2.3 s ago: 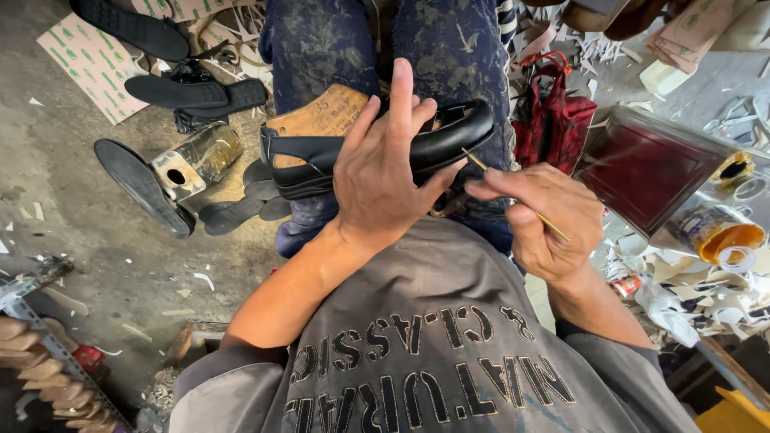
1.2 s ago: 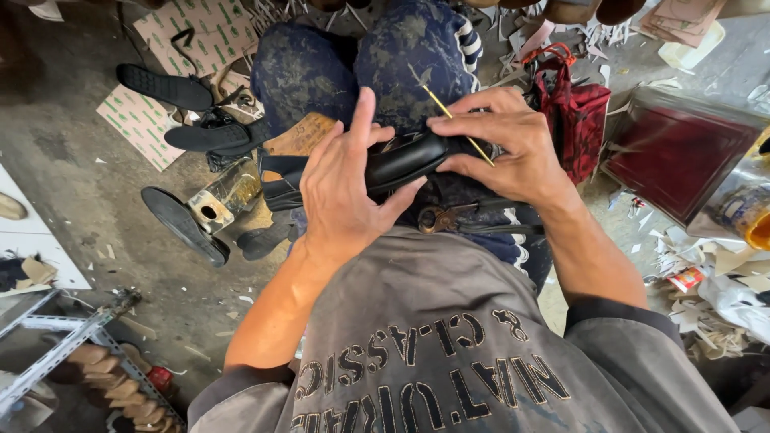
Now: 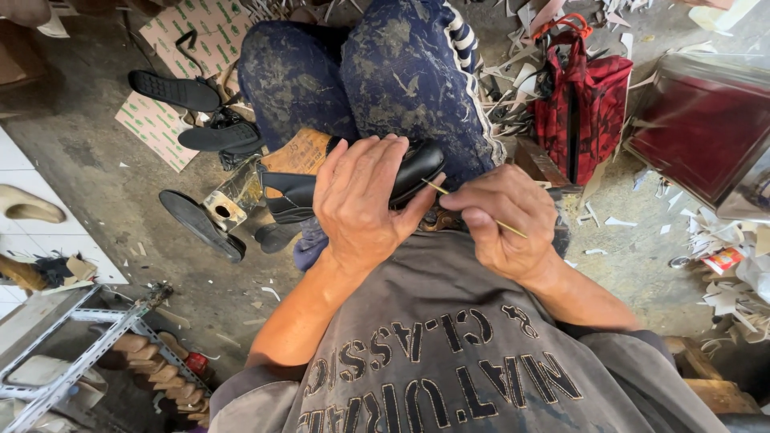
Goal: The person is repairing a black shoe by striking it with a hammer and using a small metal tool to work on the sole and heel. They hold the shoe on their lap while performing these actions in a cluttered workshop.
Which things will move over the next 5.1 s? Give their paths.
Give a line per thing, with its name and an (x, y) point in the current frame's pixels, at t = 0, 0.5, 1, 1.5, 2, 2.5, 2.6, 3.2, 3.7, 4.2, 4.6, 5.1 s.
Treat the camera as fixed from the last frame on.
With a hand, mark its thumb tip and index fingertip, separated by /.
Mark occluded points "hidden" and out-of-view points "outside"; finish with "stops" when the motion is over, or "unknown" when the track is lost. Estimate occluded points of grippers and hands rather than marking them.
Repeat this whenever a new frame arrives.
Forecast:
black leather shoe on wooden last: (349, 176) (347, 181) (357, 136) (347, 136) (305, 171) (342, 191) (346, 189) (349, 153) (314, 110) (333, 135) stops
black rubber sole: (356, 207) (355, 220) (340, 176) (290, 176) (217, 289) (254, 318) (260, 313) (306, 204) (321, 201) (335, 204) (313, 207) (225, 260)
thin yellow marking pen: (474, 208) (516, 183) hidden hidden hidden hidden hidden hidden outside outside outside hidden
metal pincers: (445, 220) (445, 220) (445, 220) (460, 212) (405, 255) (407, 298) (418, 288) (436, 226) outside outside outside (471, 224)
left hand: (436, 174)/(403, 144) (428, 189)/(391, 156) (331, 119)/(317, 87) (288, 129)/(304, 74) (246, 233)/(234, 130) (308, 259)/(292, 166) (317, 256)/(298, 165) (273, 131)/(294, 76) (350, 173)/(334, 147) (346, 190)/(352, 157) (288, 163)/(305, 137) (231, 145)/(249, 144)
right hand: (479, 207)/(453, 199) (529, 182)/(492, 168) unknown

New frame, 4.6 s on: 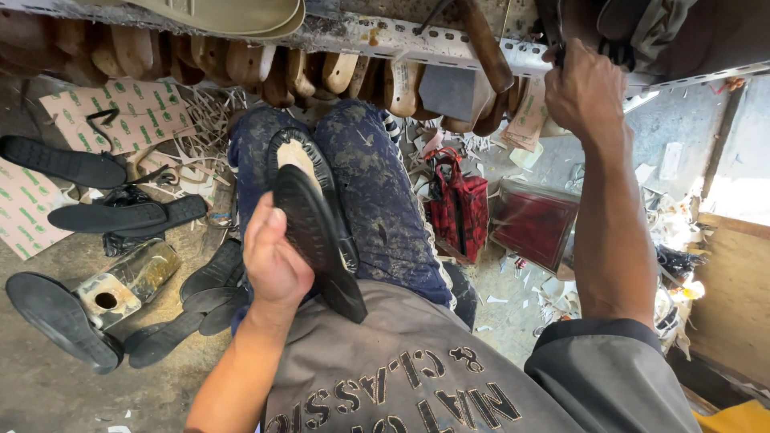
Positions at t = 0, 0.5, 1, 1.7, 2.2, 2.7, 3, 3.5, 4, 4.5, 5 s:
black leather shoe on wooden last: (307, 180) (307, 180) (307, 180) (307, 180) (350, 205) (339, 203) (336, 202) (337, 198) (355, 200) (346, 220) (329, 220)
black rubber sole: (319, 241) (258, 262) (261, 229) (170, 173) stops
metal pincers: (555, 38) (414, 282) stops
hammer with wooden handle: (478, 30) (478, 30) (469, 28) (458, 26) (525, 61) (499, 188) (467, 174) (473, 166) (513, 142) (484, 234) (415, 237)
left hand: (276, 213)/(291, 194) (231, 190)/(270, 183) (234, 274)/(215, 240) (199, 177)/(185, 162) (378, 218)/(363, 170) (415, 191)/(385, 168) (412, 191)/(386, 169) (411, 193)/(385, 169) (393, 215)/(380, 182) (387, 233)/(371, 203) (377, 229)/(363, 199)
right hand: (563, 73)/(561, 67) (400, 289)/(387, 259) (329, 280)/(311, 244) (468, 68)/(479, 39) (514, 75)/(531, 52) (484, 202)/(471, 217) (452, 195)/(463, 189) (458, 182)/(463, 226) (495, 165)/(482, 172) (474, 241)/(477, 223) (431, 237)/(431, 231)

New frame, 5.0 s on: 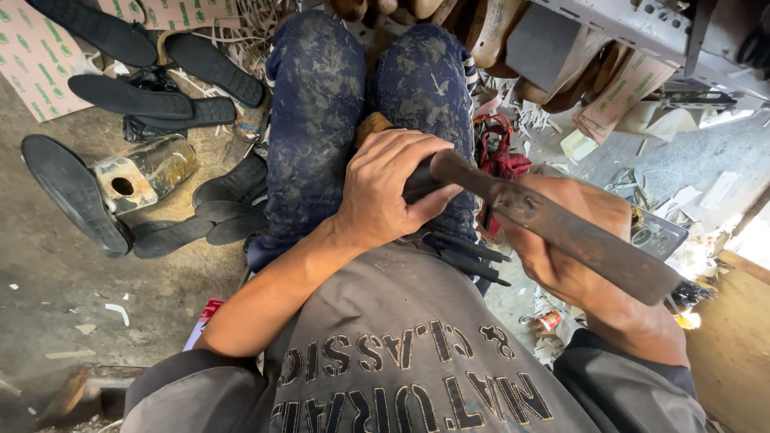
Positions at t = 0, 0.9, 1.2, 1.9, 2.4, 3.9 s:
black leather shoe on wooden last: (399, 162) (410, 158) (404, 158) (405, 156) (394, 176) (379, 194)
hammer with wooden handle: (529, 210) (582, 184) (543, 174) (584, 153) (551, 148) (571, 248)
left hand: (459, 187)/(447, 147) (448, 175)/(438, 140) (449, 174)/(438, 139) (445, 174)/(434, 142) (425, 212)/(423, 159) (401, 230)/(401, 183)
right hand: (520, 211)/(519, 204) (547, 190)/(552, 167) (528, 188)/(530, 163) (536, 175)/(533, 186) (520, 156)/(507, 209) (526, 234)/(536, 244)

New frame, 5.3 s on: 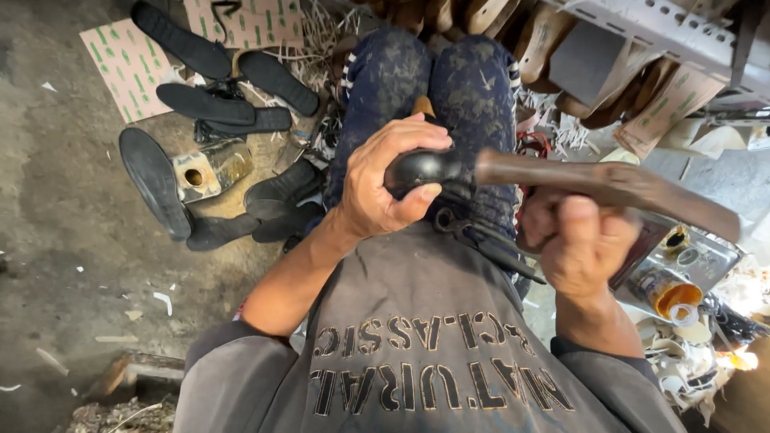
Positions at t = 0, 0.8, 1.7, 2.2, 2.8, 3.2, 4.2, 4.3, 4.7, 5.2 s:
black leather shoe on wooden last: (421, 162) (409, 131) (447, 158) (444, 163) (481, 155) (485, 143) (495, 153) (495, 153) (516, 162) (469, 156)
hammer with wooden handle: (602, 186) (599, 65) outside (717, 12) stops
left hand: (438, 196)/(440, 151) (425, 146)/(427, 97) (484, 194)/(484, 145) (480, 199)/(480, 150) (510, 167)/(506, 133) (516, 159)/(515, 126) (533, 168)/(532, 132) (534, 168)/(533, 133) (544, 181)/(551, 141) (516, 172)/(513, 108)
right hand: (572, 195)/(535, 230) (581, 79)/(574, 97) outside (548, 127)/(550, 124) (707, 66)/(703, 71) (678, 55)/(673, 57) (501, 233)/(514, 233) (489, 241)/(505, 235) (561, 195)/(569, 193) (727, 84)/(752, 64)

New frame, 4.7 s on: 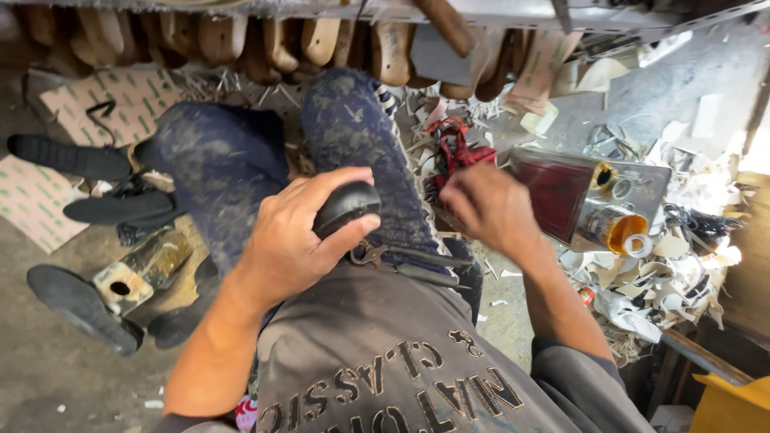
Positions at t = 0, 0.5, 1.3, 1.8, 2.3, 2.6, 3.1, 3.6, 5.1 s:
black leather shoe on wooden last: (339, 207) (323, 199) (326, 189) (340, 179) (376, 174) (393, 168) (381, 185) (370, 190) (350, 209)
red patterned bag: (460, 162) (460, 162) (460, 162) (460, 162) (473, 189) (469, 187) (457, 187) (468, 193) (418, 187)
left hand: (371, 216)/(368, 173) (383, 193)/(343, 142) (377, 180)/(343, 128) (381, 178)/(344, 129) (400, 181)/(371, 131) (412, 178)/(390, 127) (411, 186)/(400, 135) (406, 183)/(384, 140) (384, 211)/(371, 185)
right hand: (443, 193)/(451, 188) (563, 30)/(573, 8) (606, 5)/(605, 0) (518, 137)/(514, 138) (492, 220)/(504, 207) (483, 211)/(479, 203) (458, 196)/(461, 204) (498, 218)/(500, 217) (407, 219)/(429, 213)

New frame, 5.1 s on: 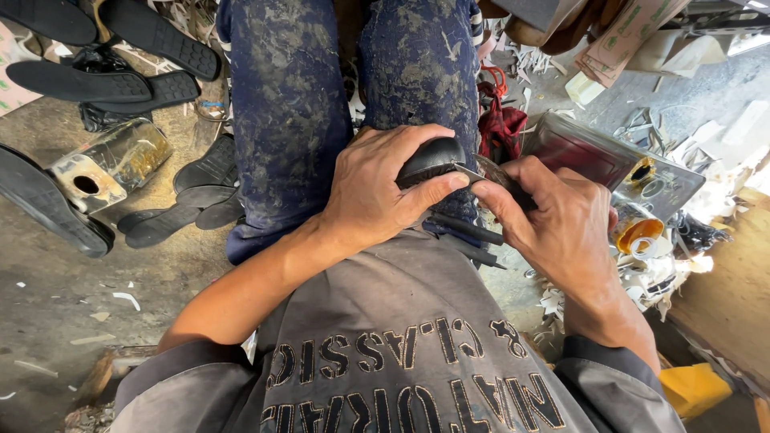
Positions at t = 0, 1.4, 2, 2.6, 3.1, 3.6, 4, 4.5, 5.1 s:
black leather shoe on wooden last: (415, 162) (379, 138) (403, 189) (396, 180) (395, 178) (388, 168) stops
red-handled scissors: (517, 186) (542, 175) (525, 236) (534, 242) (535, 238) (590, 234) (500, 214) (537, 231) (535, 230)
left hand: (462, 177)/(448, 137) (432, 135)/(402, 57) (475, 241)/(454, 189) (470, 225)/(443, 185) (467, 220)/(442, 184) (470, 211)/(445, 175) (459, 207)/(434, 163) (463, 210)/(432, 169) (463, 209)/(432, 169)
right hand: (480, 189)/(503, 185) (531, 178)/(524, 188) (490, 247)/(504, 231) (490, 247)/(516, 230) (487, 244)/(519, 227) (488, 226)/(542, 215) (465, 216)/(480, 205) (483, 228)/(514, 218) (479, 227)/(511, 215)

